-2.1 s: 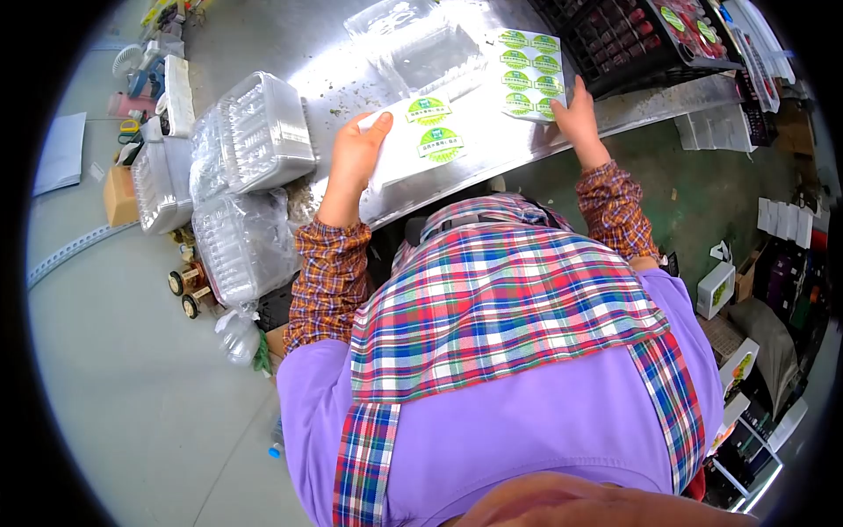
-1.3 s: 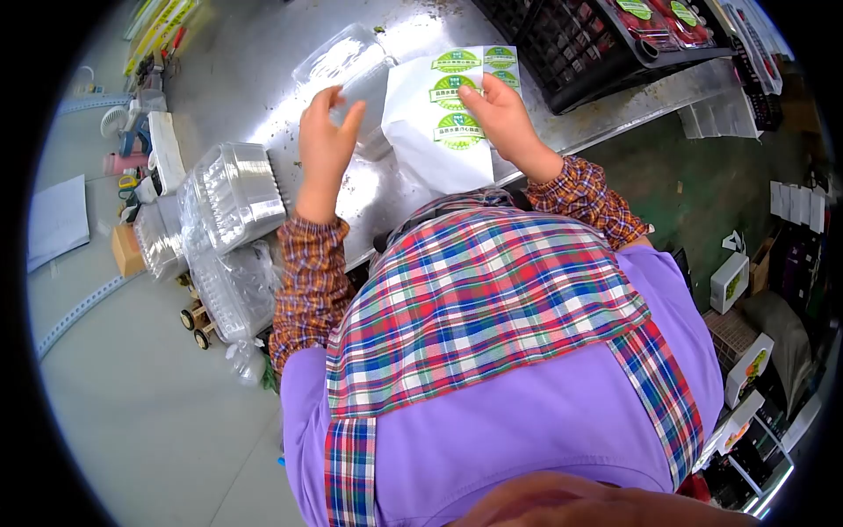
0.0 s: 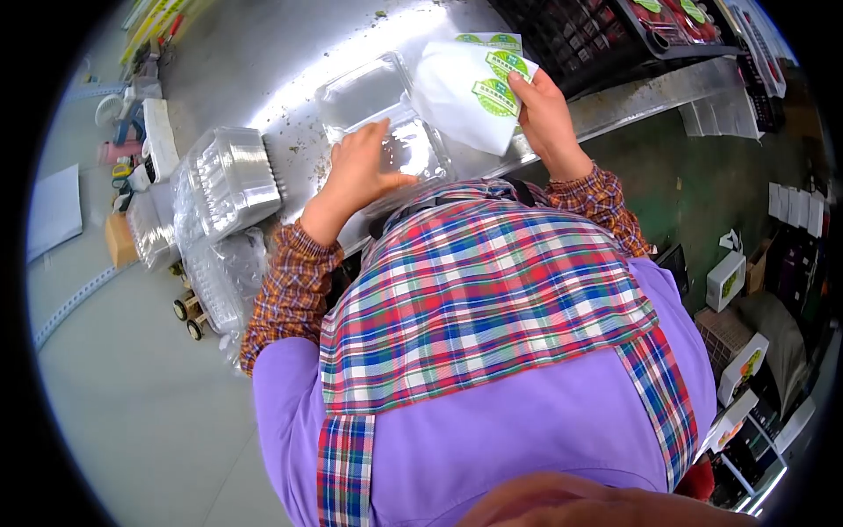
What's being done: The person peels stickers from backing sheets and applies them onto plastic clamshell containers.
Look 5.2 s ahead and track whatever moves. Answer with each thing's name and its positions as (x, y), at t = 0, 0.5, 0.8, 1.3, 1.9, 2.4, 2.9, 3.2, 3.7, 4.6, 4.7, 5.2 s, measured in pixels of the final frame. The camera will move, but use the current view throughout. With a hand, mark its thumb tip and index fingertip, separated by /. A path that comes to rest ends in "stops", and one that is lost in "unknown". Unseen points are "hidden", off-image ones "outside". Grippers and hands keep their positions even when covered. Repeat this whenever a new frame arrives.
white backing sheet with a few green stickers: (470, 95) (400, 69) (456, 114) (450, 126) (463, 145) (464, 160) (456, 162) (463, 169) (459, 150) (475, 162) stops
round green sticker: (495, 97) (411, 96) (424, 137) (422, 144) (429, 155) (433, 165) (428, 183) (434, 179) (431, 171) (448, 188) (447, 187) (445, 180)
round green sticker: (507, 65) (450, 94) (446, 111) (440, 143) (433, 184) hidden hidden hidden hidden hidden hidden hidden
left hand: (407, 175)/(387, 114) (396, 91)/(390, 73) (426, 123)/(432, 64) (422, 150)/(431, 120) (436, 159)/(438, 140) (434, 168)/(432, 153) (425, 180)/(420, 167) (431, 176)/(425, 171) (426, 165)/(421, 160) (440, 181)/(437, 177) (437, 178)/(433, 176) (430, 174)/(432, 175)
right hand: (512, 73)/(503, 61) (468, 142)/(447, 133) (503, 107)/(503, 52) (468, 129)/(453, 117) (474, 132)/(455, 128) (467, 146)/(454, 142) (459, 160)/(447, 158) (467, 147)/(454, 151) (492, 153)/(455, 145) (447, 157)/(423, 154) (442, 156)/(418, 149) (446, 135)/(429, 137)

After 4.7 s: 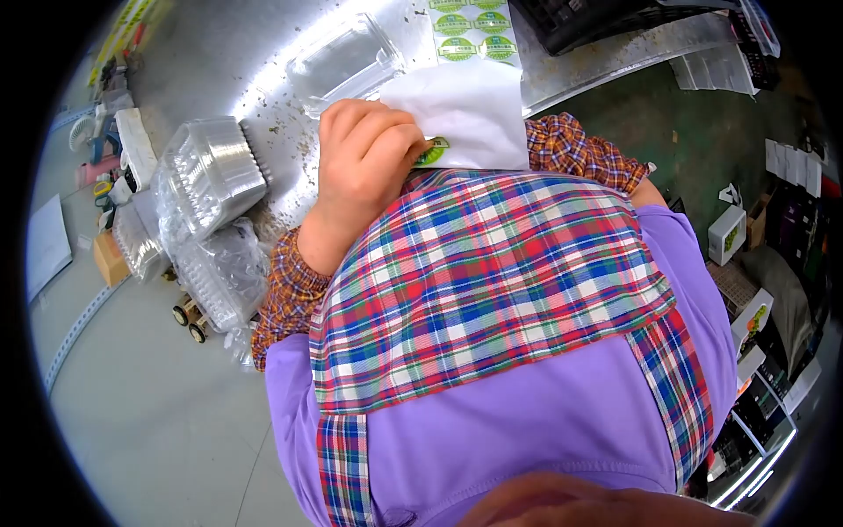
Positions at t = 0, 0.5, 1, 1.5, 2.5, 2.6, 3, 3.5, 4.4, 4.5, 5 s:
white backing sheet with a few green stickers: (461, 119) (463, 113) (476, 99) (455, 101) (446, 103) (448, 103) (469, 100) (523, 98) (546, 92) (548, 94) (537, 88)
clear plastic clamshell container: (349, 76) (349, 76) (349, 76) (349, 76) (349, 76) (349, 76) (336, 91) (350, 86) (235, 41) (246, 38) (250, 46)
round green sticker: (432, 148) (430, 141) (306, 74) (333, 57) (335, 60) (332, 61) (327, 61) (336, 57) (219, 24) (220, 25) (227, 30)
round green sticker: hidden hidden (429, 118) (422, 139) (419, 141) (421, 141) (432, 130) (476, 107) (510, 108) (511, 106) (490, 107)
left hand: (420, 139)/(414, 136) (412, 135)/(414, 135) (312, 82)/(309, 62) (335, 63)/(337, 45) (331, 55)/(321, 29) (315, 48)/(293, 29) (379, 158)/(359, 83) (408, 144)/(391, 67) (263, 50)/(247, 3) (283, 41)/(268, 1) (494, 125)/(497, 77)
right hand: (424, 115)/(396, 110) (425, 92)/(407, 95) (435, 79)/(432, 81) (432, 74)/(417, 84) (426, 72)/(422, 86) (425, 72)/(422, 86) (428, 90)/(422, 102) (505, 63)/(488, 62) (504, 33)/(474, 37) (501, 32)/(473, 35) (520, 27)/(467, 13)

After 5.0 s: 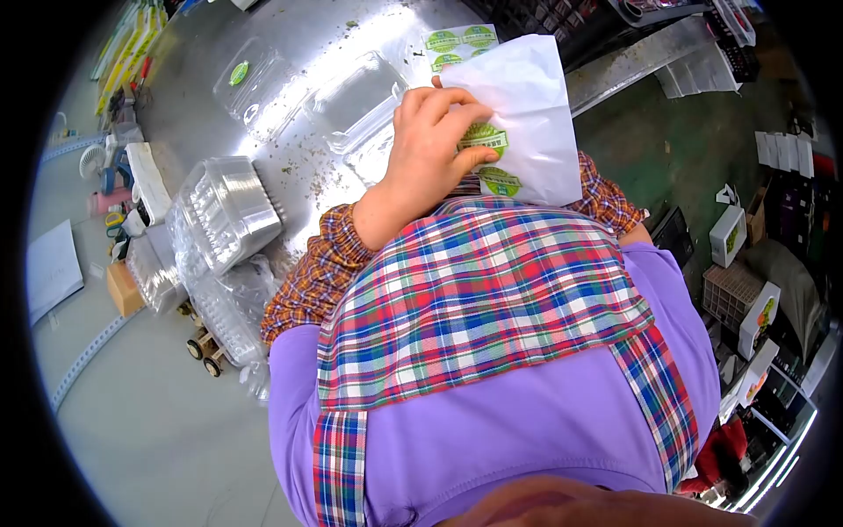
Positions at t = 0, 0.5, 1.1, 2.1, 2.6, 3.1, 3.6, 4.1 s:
white backing sheet with a few green stickers: (524, 119) (520, 114) (469, 142) (477, 163) (483, 163) (469, 147) (483, 150) (479, 155)
round green sticker: (483, 141) (482, 138) (439, 137) (427, 146) (443, 147) (376, 136) (351, 99) (354, 98)
round green sticker: (499, 180) (495, 174) (458, 163) (439, 180) (440, 181) (440, 163) (458, 161) (454, 171)
left hand: (488, 158)/(487, 113) (489, 147)/(479, 108) (437, 140)/(429, 130) (436, 150)/(431, 130) (424, 139)/(436, 129) (357, 125)/(346, 109) (349, 104)/(346, 86) (353, 104)/(348, 85)
right hand: (504, 62)/(456, 53) (500, 55)/(450, 43) (469, 138)/(453, 105) (451, 131)/(461, 126) (456, 123)/(471, 138) (477, 94)/(481, 110) (493, 103)/(498, 119) (481, 111)/(487, 127)

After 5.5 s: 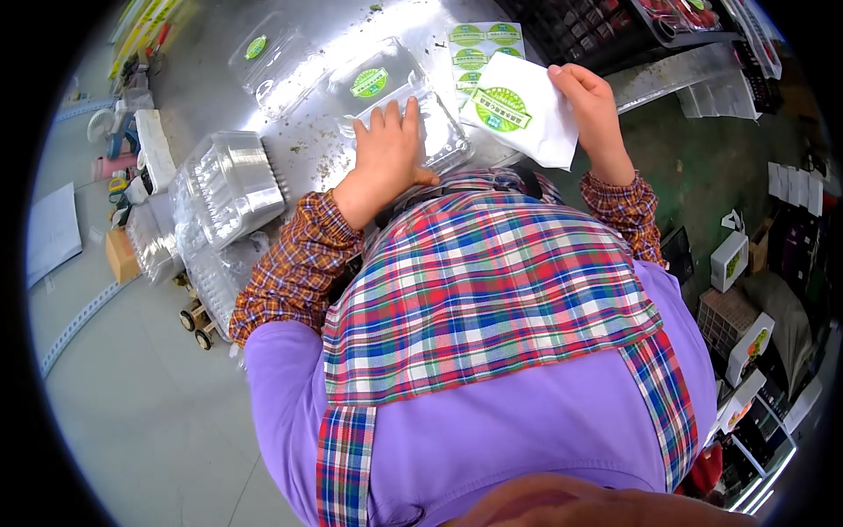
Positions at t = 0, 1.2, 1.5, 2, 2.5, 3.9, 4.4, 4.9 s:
white backing sheet with a few green stickers: (523, 111) (474, 156) (457, 147) (466, 128) (470, 137) (503, 128) (481, 128) (483, 133)
clear plastic clamshell container: (393, 113) (375, 86) (248, 27) (273, 59) stops
round green sticker: (369, 83) (352, 44) (291, 42) (251, 44) (244, 44) stops
round green sticker: (501, 109) (446, 181) (427, 167) (438, 139) (445, 146) (481, 126) (459, 129) (459, 131)
left hand: (431, 180)/(410, 99) (373, 108)/(351, 59) (250, 47)/(204, 19) (298, 81)/(283, 44) (294, 88)/(280, 39) (294, 95)/(266, 54) (292, 94)/(264, 51) (304, 87)/(286, 57)
right hand: (553, 71)/(550, 90) (460, 123)/(446, 108) (450, 103)/(442, 95) (481, 84)/(471, 81) (484, 90)/(473, 90) (521, 84)/(512, 81) (495, 83)/(487, 80) (497, 89)/(488, 87)

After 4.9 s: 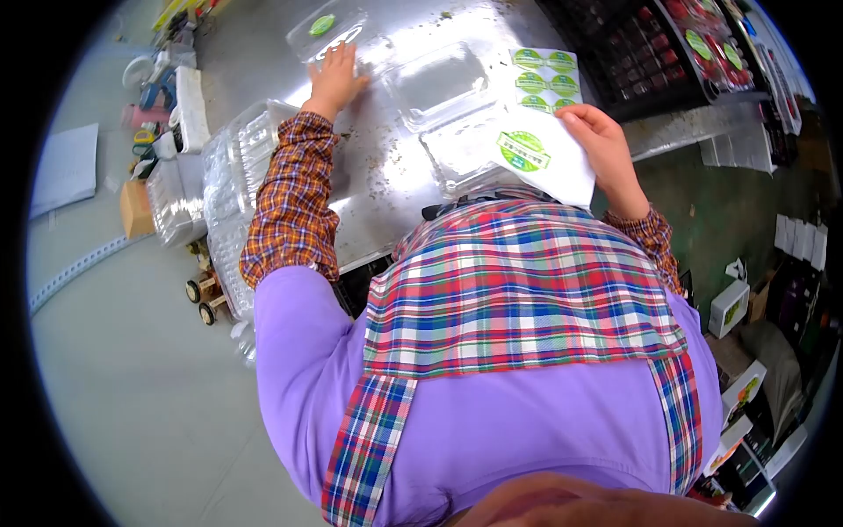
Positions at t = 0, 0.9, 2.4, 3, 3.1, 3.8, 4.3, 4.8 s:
white backing sheet with a few green stickers: (544, 155) (544, 154) (531, 166) (532, 187) (529, 196) (533, 198) (529, 203) (522, 194)
clear plastic clamshell container: (337, 42) (333, 68) stops
round green sticker: (321, 25) (312, 47) stops
round green sticker: (523, 150) (519, 151) (512, 139) (517, 162) (515, 168) (507, 170) (512, 180) (500, 161)
left hand: (365, 78)/(352, 44) (496, 138)/(474, 96) (505, 151)/(503, 141) (511, 154)/(524, 129) (520, 170)/(527, 152) (508, 165)/(504, 158) (506, 167)/(512, 160) (489, 142)/(503, 125)
right hand: (564, 118)/(555, 114) (564, 113)/(553, 106) (534, 148)/(525, 138) (534, 163)/(532, 158) (527, 169)/(525, 163) (527, 168)/(529, 161) (524, 162)/(529, 164) (529, 144)/(520, 147)

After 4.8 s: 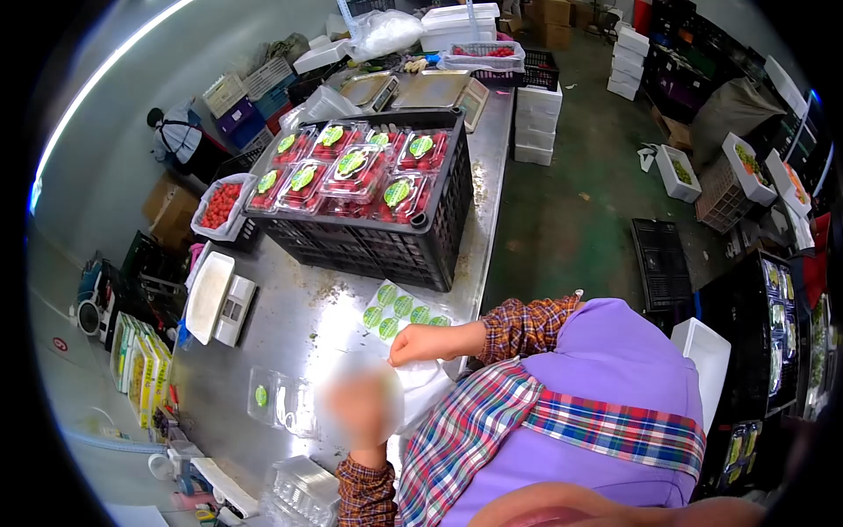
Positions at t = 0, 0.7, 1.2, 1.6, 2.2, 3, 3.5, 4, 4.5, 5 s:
white backing sheet with a few green stickers: (419, 390) (410, 378) (416, 358) (406, 356) (450, 356) (412, 415) (412, 417) (413, 416) (416, 391) (441, 360)
round green sticker: (386, 389) (371, 385) (367, 379) (367, 381) (335, 385) (339, 382) stops
left hand: (375, 384)/(368, 372) (363, 383)/(354, 370) (359, 379)/(356, 377) (359, 381)/(357, 381) (338, 388)/(326, 380) (342, 384)/(331, 378) (347, 385)/(334, 378) (341, 385)/(317, 379) (395, 405)/(360, 382) (416, 400)/(369, 372)
right hand: (391, 365)/(393, 369) (406, 351)/(385, 346) (422, 328)/(384, 323) (415, 346)/(389, 339) (436, 344)/(426, 341) (408, 397)/(398, 405) (406, 399)/(399, 405) (408, 402)/(400, 404) (408, 375)/(405, 377) (424, 351)/(419, 348)

